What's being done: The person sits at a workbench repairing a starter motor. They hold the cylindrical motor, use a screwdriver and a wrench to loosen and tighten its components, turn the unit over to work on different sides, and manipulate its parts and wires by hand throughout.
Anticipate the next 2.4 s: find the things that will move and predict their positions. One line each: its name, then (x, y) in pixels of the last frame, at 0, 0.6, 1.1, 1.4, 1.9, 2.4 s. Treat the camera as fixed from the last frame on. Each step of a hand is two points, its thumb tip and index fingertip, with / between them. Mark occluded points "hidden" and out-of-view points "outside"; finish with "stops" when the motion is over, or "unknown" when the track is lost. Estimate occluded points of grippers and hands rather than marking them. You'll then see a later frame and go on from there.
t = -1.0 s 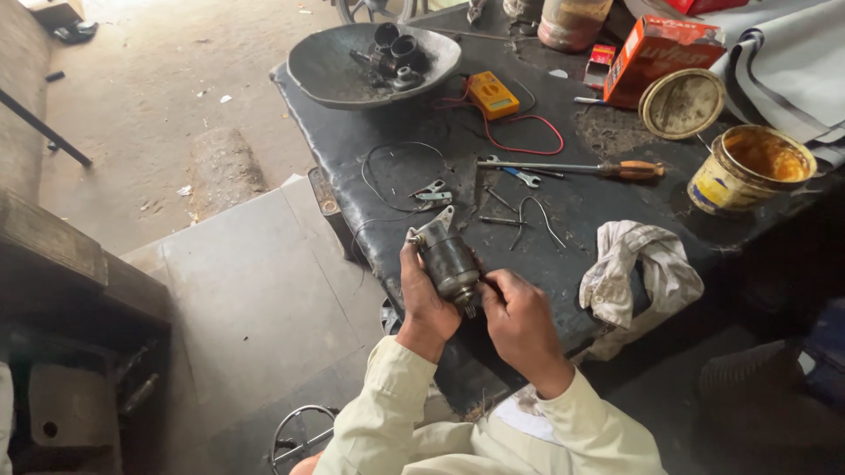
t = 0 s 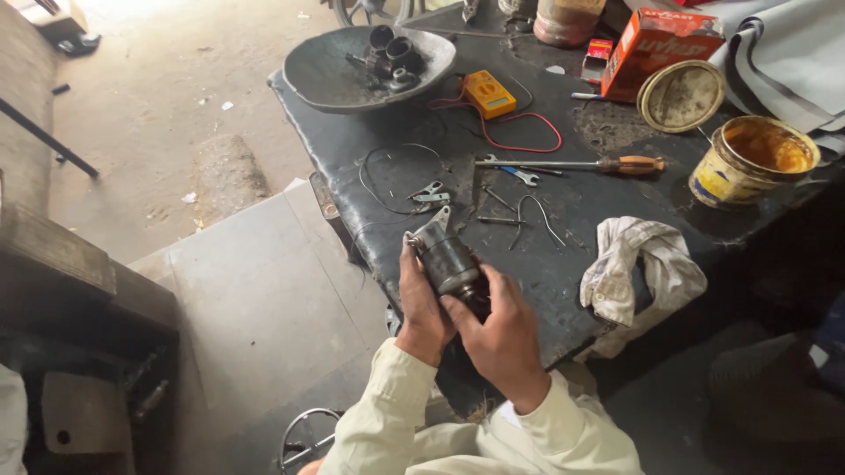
long steel bolt: (499, 219) (499, 219) (499, 219) (499, 219) (487, 245) (472, 276)
left hand: (404, 241)/(451, 245) (401, 249)/(454, 247) (397, 249)/(449, 243) (397, 247)/(450, 245) (405, 243)/(439, 228) (414, 244)/(451, 234)
right hand: (449, 300)/(479, 265) (440, 298)/(476, 258) (480, 292)/(480, 274) (479, 279)/(479, 285) (506, 217)/(493, 197) (488, 282)/(498, 274)

